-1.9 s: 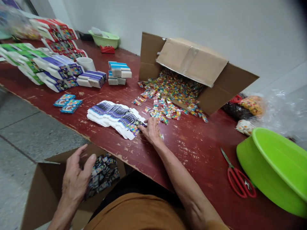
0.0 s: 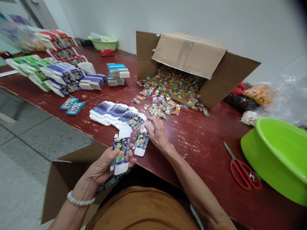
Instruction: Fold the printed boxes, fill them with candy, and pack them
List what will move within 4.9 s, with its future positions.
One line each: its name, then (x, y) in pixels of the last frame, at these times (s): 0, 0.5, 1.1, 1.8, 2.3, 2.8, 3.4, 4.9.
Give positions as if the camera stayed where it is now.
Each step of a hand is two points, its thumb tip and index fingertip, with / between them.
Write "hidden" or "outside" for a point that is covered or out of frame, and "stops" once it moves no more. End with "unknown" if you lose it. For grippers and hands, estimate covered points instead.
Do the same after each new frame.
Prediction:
purple printed candy box: (121, 151) (129, 151) (138, 149) (134, 155) (133, 157) (132, 158) (126, 148) (141, 160)
left hand: (123, 150)/(131, 146) (139, 150)/(136, 146) (140, 148)/(131, 136) (135, 144)/(133, 142) (131, 139)/(142, 147) (134, 141)/(140, 139) (133, 143)/(126, 134) (143, 138)/(150, 148)
right hand: (144, 126)/(144, 122) (133, 142)/(134, 145) (140, 139)/(139, 134) (139, 141)/(137, 144) (136, 143)/(136, 144) (135, 148)/(132, 151) (158, 133)/(160, 133) (147, 149)/(143, 151)

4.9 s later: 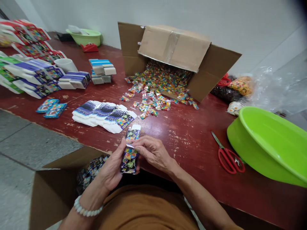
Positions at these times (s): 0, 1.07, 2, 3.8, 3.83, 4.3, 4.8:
purple printed candy box: (133, 134) (132, 139) (131, 167) (97, 178) (97, 178) (96, 187) (94, 192)
left hand: (130, 137)/(139, 147) (98, 155)/(93, 149) (130, 168)/(126, 163) unknown
right hand: (135, 148)/(131, 150) (136, 131)/(138, 124) (135, 154)/(137, 145) (97, 186)/(95, 164) (96, 185)/(95, 167) (89, 182)/(101, 162) (94, 177)/(103, 164)

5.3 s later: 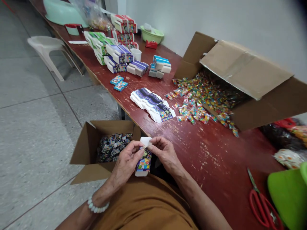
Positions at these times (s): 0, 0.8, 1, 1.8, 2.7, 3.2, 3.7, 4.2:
purple printed candy box: (144, 160) (149, 152) (149, 149) hidden (147, 147) (138, 149) (123, 152) (120, 155)
small clear packet of colorful candy: (182, 118) (182, 118) (182, 118) (188, 123) hidden hidden hidden hidden
left hand: (146, 150)/(144, 148) (148, 138)/(153, 140) (150, 137)/(152, 136) unknown
right hand: (148, 146)/(150, 143) (153, 139)/(152, 141) (153, 142)/(152, 146) (188, 123)/(186, 120) (151, 137)/(152, 130) (135, 143)/(137, 141) (121, 141)/(123, 141) (117, 143)/(120, 147)

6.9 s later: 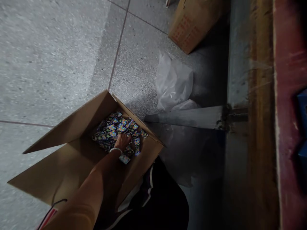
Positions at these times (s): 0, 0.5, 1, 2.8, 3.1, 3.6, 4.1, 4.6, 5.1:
purple printed candy box: (125, 158) (126, 155) (88, 193) hidden hidden hidden hidden hidden hidden
left hand: (133, 141)/(132, 136) (135, 143)/(134, 141) (94, 174)/(97, 163) unknown

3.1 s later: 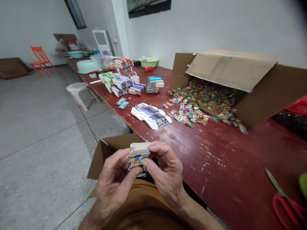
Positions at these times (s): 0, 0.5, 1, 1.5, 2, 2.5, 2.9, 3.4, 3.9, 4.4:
purple printed candy box: (138, 162) (147, 167) (149, 155) (150, 155) (148, 151) (149, 152) (150, 154) (150, 153) (148, 149) (158, 160)
left hand: (138, 168)/(127, 153) (144, 153)/(138, 153) (149, 139)/(157, 144) (151, 140)/(157, 148) (147, 135)/(155, 145) (150, 137)/(155, 138) (149, 138)/(156, 138) (149, 138)/(155, 137) (145, 139)/(151, 135) (157, 151)/(157, 148)
right hand: (144, 161)/(150, 151) (150, 152)/(149, 145) (154, 147)/(152, 150) (154, 143)/(153, 146) (154, 142)/(158, 140) (155, 143)/(155, 139) (153, 142)/(154, 145) (148, 152)/(151, 144) (146, 163)/(148, 136) (155, 170)/(160, 145)

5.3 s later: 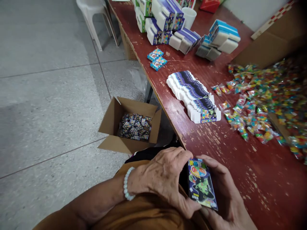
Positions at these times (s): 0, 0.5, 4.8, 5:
purple printed candy box: (201, 184) (202, 189) (147, 133) (153, 147)
left hand: (203, 206)/(200, 166) (202, 216)/(199, 173) (147, 125)/(147, 128) (156, 137)/(155, 136)
right hand: (198, 199)/(204, 161) (198, 206)/(203, 165) unknown

